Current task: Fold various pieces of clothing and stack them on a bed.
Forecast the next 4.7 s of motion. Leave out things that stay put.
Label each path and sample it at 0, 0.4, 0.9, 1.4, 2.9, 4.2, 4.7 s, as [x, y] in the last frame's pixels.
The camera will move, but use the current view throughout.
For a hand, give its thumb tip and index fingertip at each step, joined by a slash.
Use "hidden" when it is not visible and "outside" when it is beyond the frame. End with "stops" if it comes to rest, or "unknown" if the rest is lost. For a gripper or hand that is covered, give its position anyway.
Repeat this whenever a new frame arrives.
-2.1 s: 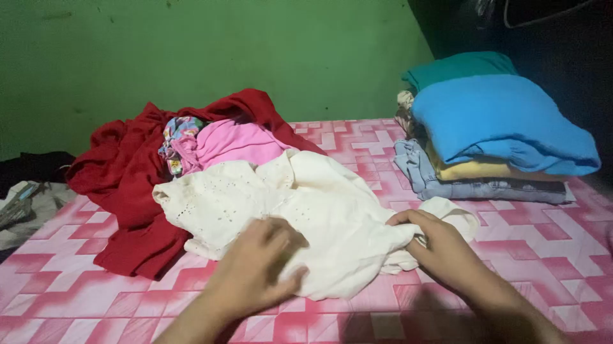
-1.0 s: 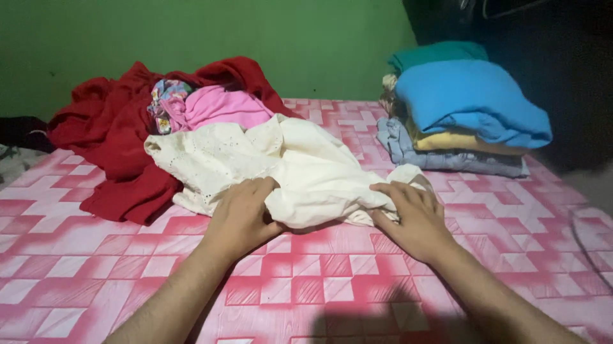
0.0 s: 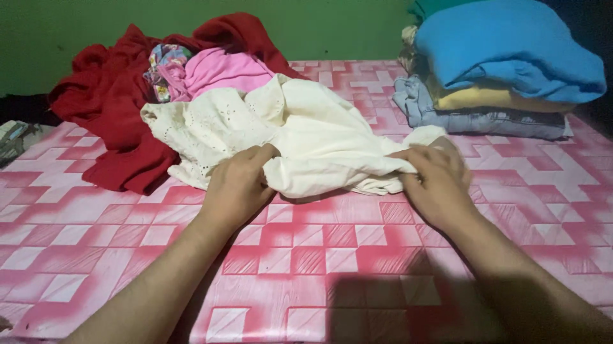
white eyelet garment: [287, 139] [290, 142] [317, 104] [334, 103] [307, 167] [306, 170] [282, 162]
left hand: [275, 183]/[274, 158] [229, 163]/[231, 129] [179, 87]/[168, 42] [115, 47]/[138, 47] [205, 213]/[208, 193] [109, 140]/[152, 135] [91, 104]/[126, 107]
right hand: [399, 178]/[392, 157] [428, 147]/[415, 128] [476, 73]/[477, 52] unknown

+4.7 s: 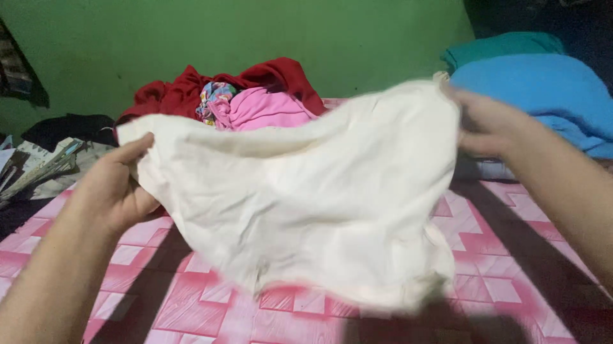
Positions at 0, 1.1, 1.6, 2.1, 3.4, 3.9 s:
white eyelet garment: [316, 196] [357, 54] [317, 166] [328, 159] [340, 165] [343, 156]
right hand: [432, 96]/[412, 110] [559, 13]/[513, 13] [438, 148]/[413, 154] [484, 119]/[454, 105] [367, 59]/[356, 38] [420, 53]/[417, 41]

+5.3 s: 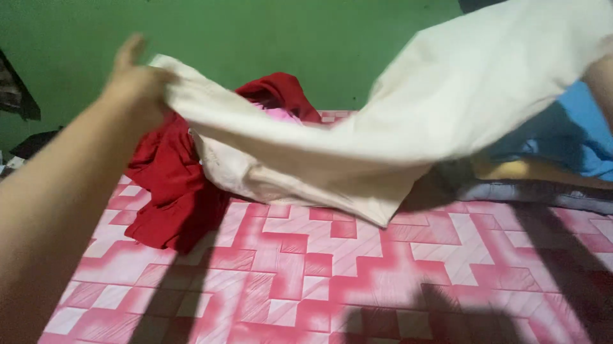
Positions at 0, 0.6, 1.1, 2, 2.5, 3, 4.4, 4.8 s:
white eyelet garment: [364, 139] [338, 190] [350, 113] [355, 137] [371, 118] [359, 87] [381, 164] [408, 156]
left hand: [168, 73]/[132, 40] [215, 149]/[213, 161] [123, 5]/[148, 27] [122, 39]/[88, 58] [139, 17]/outside outside [318, 37]/[318, 49] outside/[394, 32]
right hand: [537, 21]/[506, 48] [425, 181]/[449, 208] [536, 27]/[512, 40] outside/[580, 11] outside outside [463, 4]/[469, 22] [393, 8]/[420, 43]

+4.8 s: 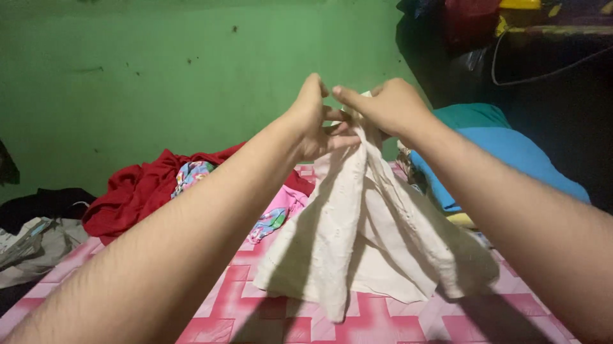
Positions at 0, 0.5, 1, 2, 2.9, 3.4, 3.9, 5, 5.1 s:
white eyelet garment: [369, 220] [377, 192] [370, 208] [325, 262] [344, 323] [342, 295] [334, 293] stops
left hand: [323, 86]/[346, 110] [296, 150]/[273, 105] [277, 108]/[296, 128] [265, 317]/[271, 293] [330, 289]/[322, 258] [340, 303]/[309, 263] [270, 286]/[230, 268] [268, 275]/[245, 253] [295, 275]/[282, 244]
right hand: [341, 95]/[367, 121] [389, 52]/[372, 60] [403, 54]/[388, 64] [450, 270]/[440, 263] [355, 296]/[341, 272] [344, 289]/[342, 259] [390, 276]/[393, 253] [401, 262]/[418, 240] [381, 263]/[388, 237]

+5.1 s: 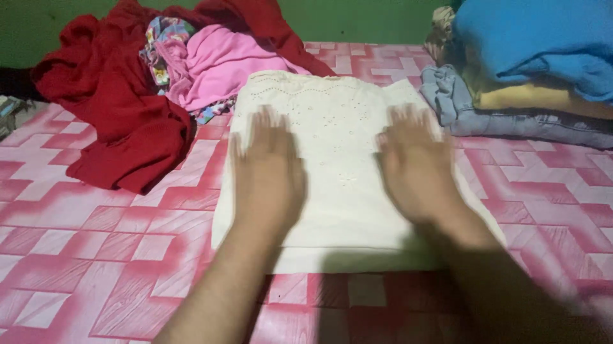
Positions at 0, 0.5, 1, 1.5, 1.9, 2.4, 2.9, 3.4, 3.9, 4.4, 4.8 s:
white eyelet garment: [340, 167] [340, 167] [340, 167] [340, 167] [338, 170] [333, 169] [332, 172] [336, 174] [335, 173] [263, 183] [259, 188]
left hand: [287, 151]/[272, 117] [301, 167]/[269, 135] [315, 134]/[311, 102] [282, 137]/[251, 112] [257, 139]/[220, 137] [262, 150]/[258, 146] [234, 128]/[226, 125] [238, 174]/[260, 147] [244, 177]/[256, 146] [242, 181]/[255, 153] [242, 172]/[238, 145]
right hand: [386, 141]/[398, 115] [371, 161]/[377, 135] [323, 133]/[319, 105] [364, 128]/[373, 108] [422, 117]/[411, 111] [433, 175]/[449, 182] [443, 169]/[448, 146] [442, 186]/[423, 149] [414, 152]/[430, 144] [249, 134]/[262, 120] [247, 154]/[254, 135]

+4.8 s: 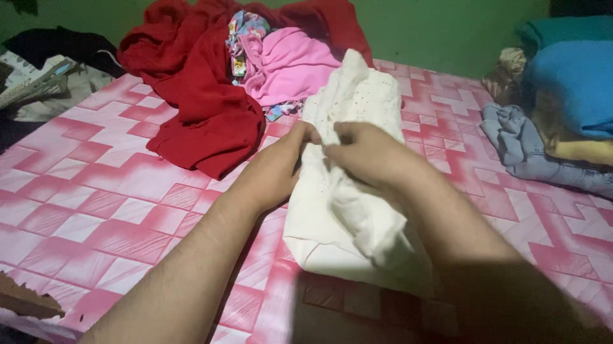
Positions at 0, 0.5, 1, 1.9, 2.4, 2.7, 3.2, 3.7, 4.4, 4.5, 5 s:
white eyelet garment: [345, 186] [340, 188] [355, 185] [394, 199] [447, 178] [449, 165] [447, 161] [449, 153] [445, 158] [442, 152] [433, 106]
left hand: [318, 167]/[318, 140] [314, 163]/[318, 118] [312, 166]/[330, 139] [327, 170]/[349, 149] [443, 246]/[491, 209] [456, 248]/[474, 204] [455, 233]/[472, 202] [456, 218]/[464, 203] [405, 174]/[440, 150] [414, 164]/[429, 142] [408, 99]/[386, 107]
right hand: [329, 150]/[333, 133] [345, 176]/[340, 144] [374, 111]/[359, 105] [367, 158]/[369, 127] [425, 145]/[425, 117] [422, 124]/[426, 99] [429, 116]/[430, 93] [481, 201]/[455, 178] [490, 192]/[474, 154] [492, 172]/[479, 152] [485, 112]/[493, 115]

